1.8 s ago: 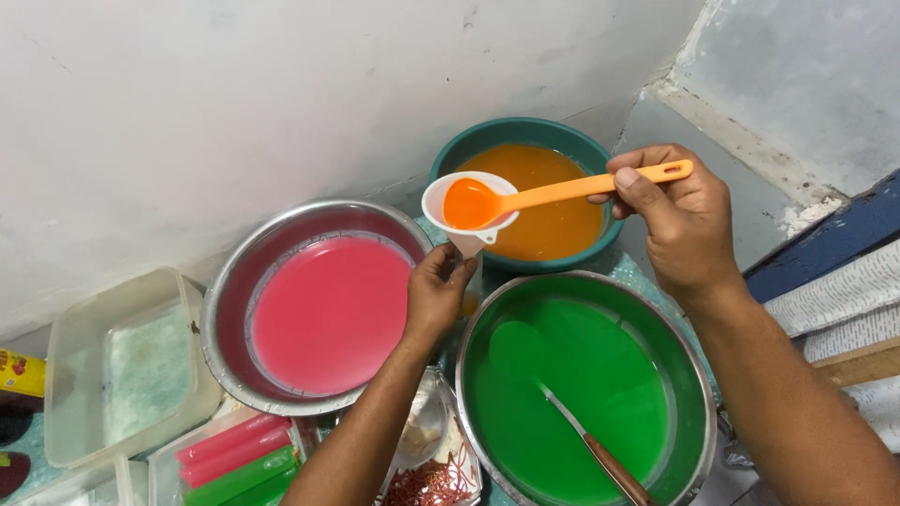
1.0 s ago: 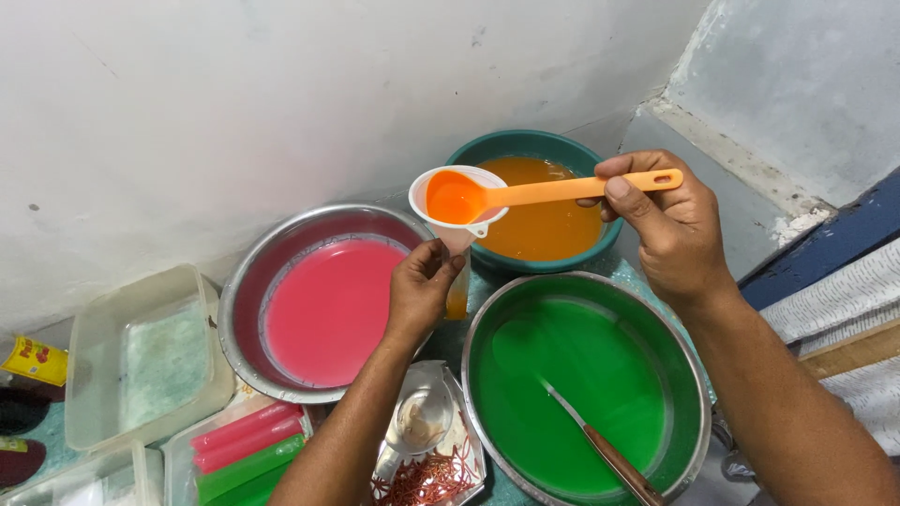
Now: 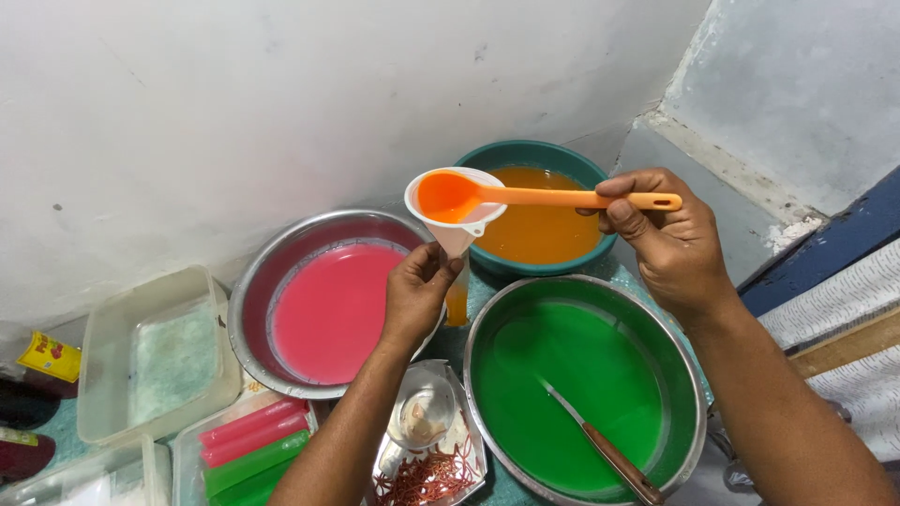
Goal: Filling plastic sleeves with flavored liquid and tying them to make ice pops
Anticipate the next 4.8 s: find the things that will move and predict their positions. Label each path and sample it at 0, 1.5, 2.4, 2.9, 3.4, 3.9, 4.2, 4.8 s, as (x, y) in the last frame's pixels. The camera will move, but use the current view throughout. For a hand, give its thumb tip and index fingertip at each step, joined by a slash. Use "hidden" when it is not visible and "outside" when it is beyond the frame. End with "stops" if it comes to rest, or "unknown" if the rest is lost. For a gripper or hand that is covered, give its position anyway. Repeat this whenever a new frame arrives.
orange plastic ladle: (537, 197) (569, 229) (518, 195) (494, 224) (477, 249) (468, 275) (478, 271) (482, 409)
white plastic funnel: (454, 219) (450, 237) (442, 233) (416, 259) (401, 278) (387, 294) (381, 297) (330, 311)
plastic sleeve of orange liquid: (456, 301) (448, 311) (439, 313) (420, 345) (412, 358) (409, 371) (405, 374) (376, 390)
left hand: (460, 265)/(455, 252) (455, 283)/(447, 282) (445, 279)/(444, 275) (423, 311)/(423, 300) (412, 329)/(409, 330) (404, 348)/(405, 339) (398, 354)/(399, 342) (356, 375)/(354, 358)
right hand: (614, 198)/(606, 183) (615, 225)/(617, 222) (622, 195)/(614, 177) (615, 215)/(603, 198) (597, 243)/(585, 223) (589, 297)/(590, 276) (603, 291)/(600, 271) (533, 431)/(530, 414)

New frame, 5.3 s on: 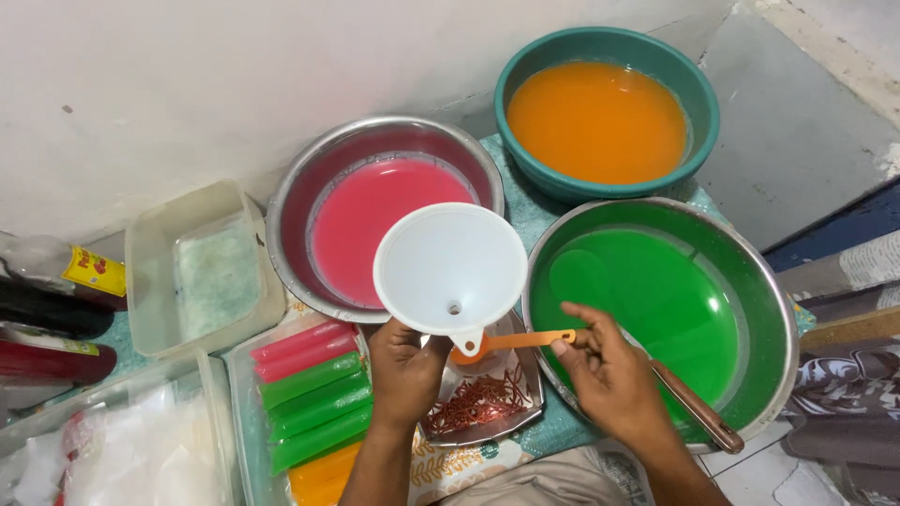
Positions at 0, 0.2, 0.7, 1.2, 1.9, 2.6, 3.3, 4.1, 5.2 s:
orange plastic ladle: (509, 342) (554, 359) stops
white plastic funnel: (450, 273) (461, 283) (468, 298) (515, 287) (496, 340) (469, 373) stops
plastic sleeve of orange liquid: hidden hidden hidden (454, 337) (425, 299) (466, 318) (469, 344) (461, 355) (475, 351)
left hand: (451, 334)/(450, 309) (462, 334)/(458, 316) (452, 345)/(454, 327) (448, 332)/(452, 313) (408, 282)/(403, 267) (454, 300)/(451, 285) (462, 333)/(462, 321) (467, 343)/(467, 324) (478, 343)/(483, 321)
right hand: (557, 350)/(567, 304) (586, 347)/(609, 305) (507, 343)/(499, 318) (539, 337)/(542, 315) (514, 386)/(510, 358) (512, 395)/(496, 372) (485, 345)/(483, 320) (473, 345)/(471, 337) (485, 353)/(472, 343)

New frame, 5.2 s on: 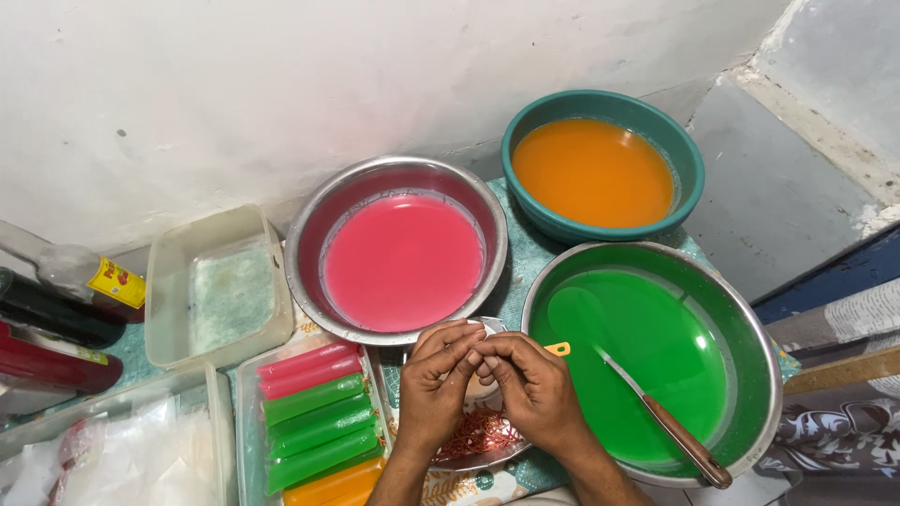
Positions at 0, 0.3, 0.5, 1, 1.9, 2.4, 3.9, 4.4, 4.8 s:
plastic sleeve of orange liquid: (478, 363) (468, 360) (467, 345) (474, 358) (481, 374) (483, 363) (466, 347) (474, 354) (469, 354)
left hand: (480, 357)/(486, 337) (469, 339)/(478, 341) (468, 319)/(478, 319) (463, 322)/(468, 342) (452, 321)/(465, 335) (463, 318)/(474, 323) (469, 309)/(473, 314) (476, 330)/(480, 323) (452, 341)/(467, 335)
right hand: (487, 364)/(476, 354) (494, 360)/(483, 343) (466, 384)/(485, 340) (479, 384)/(477, 358) (508, 375)/(483, 351) (500, 382)/(496, 351) (493, 448)/(496, 444) (498, 358)/(496, 345) (497, 351)/(501, 332)

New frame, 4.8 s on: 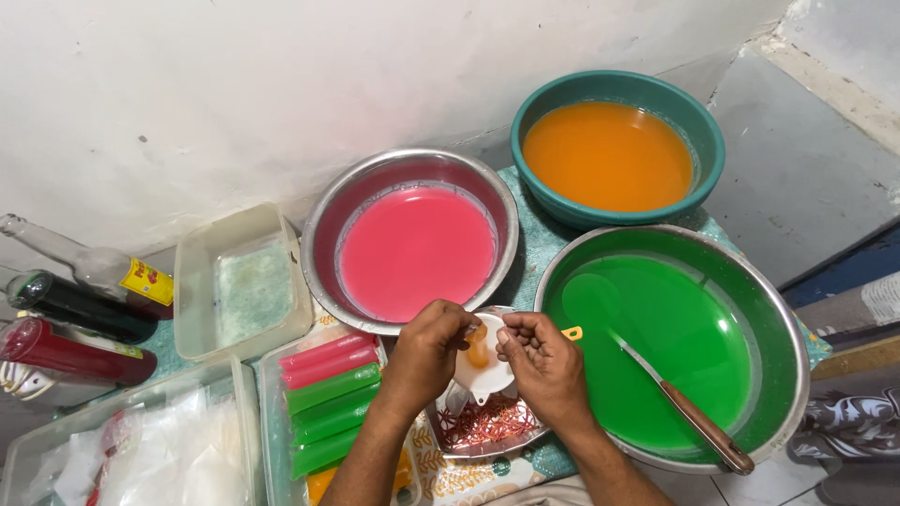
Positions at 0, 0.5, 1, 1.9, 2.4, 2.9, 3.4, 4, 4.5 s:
plastic sleeve of orange liquid: (475, 346) (481, 351) (479, 357) (468, 348) (505, 347) (443, 361) (519, 436) (465, 389) (522, 375)
thin red tie band: (495, 335) hidden hidden (491, 336) (471, 394) hidden hidden (483, 345) (482, 388)
left hand: (458, 334)/(472, 327) (479, 342)/(477, 338) (481, 337)/(478, 340) (449, 327)/(448, 325) (473, 341)/(478, 342) (444, 335)/(439, 344) (491, 373)/(495, 376) (454, 341)/(454, 345) (472, 355)/(476, 360)
right hand: (503, 343)/(507, 323) (495, 327)/(498, 317) (492, 343)/(487, 333) (507, 357)/(507, 358) (469, 434)/(469, 428) (508, 351)/(509, 348) (500, 370)/(494, 370) (518, 360)/(514, 353) (482, 418)/(475, 415)

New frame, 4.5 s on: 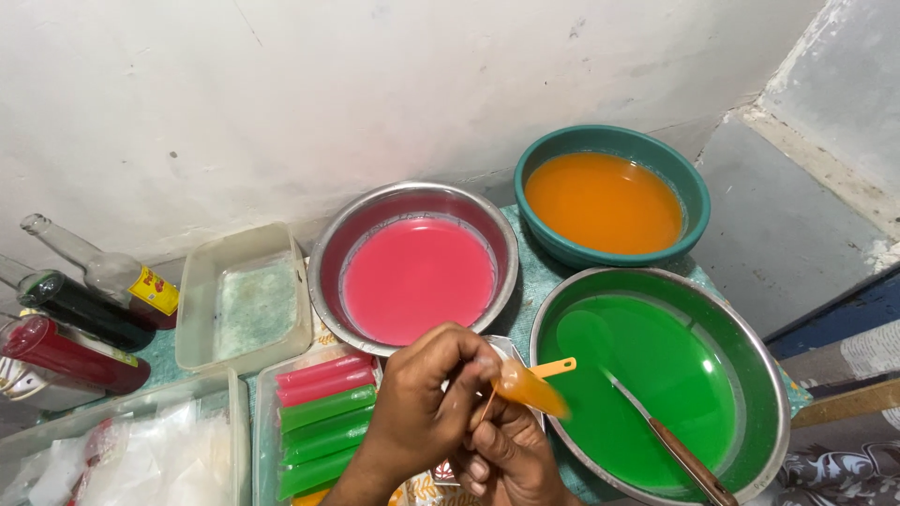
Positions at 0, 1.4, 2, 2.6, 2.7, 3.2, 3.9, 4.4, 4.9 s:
plastic sleeve of orange liquid: (530, 389) (480, 374) (480, 380) (490, 389) (485, 387) (484, 384) (484, 383) (484, 376) (479, 374)
left hand: (483, 369)/(487, 373) (468, 362)/(465, 362) (476, 362)/(485, 357) (484, 380)/(491, 376) (484, 371)/(489, 374) (477, 369)/(479, 375) (476, 370)/(473, 370) (471, 378)/(475, 375) (474, 365)/(482, 366)
right hand: (485, 434)/(478, 431) (489, 359)/(500, 360) (485, 374)/(488, 372) (483, 364)/(490, 370) (486, 370)/(489, 353) (492, 374)/(491, 372) (495, 377)/(494, 372) (492, 371)/(485, 364) (488, 371)/(482, 350)

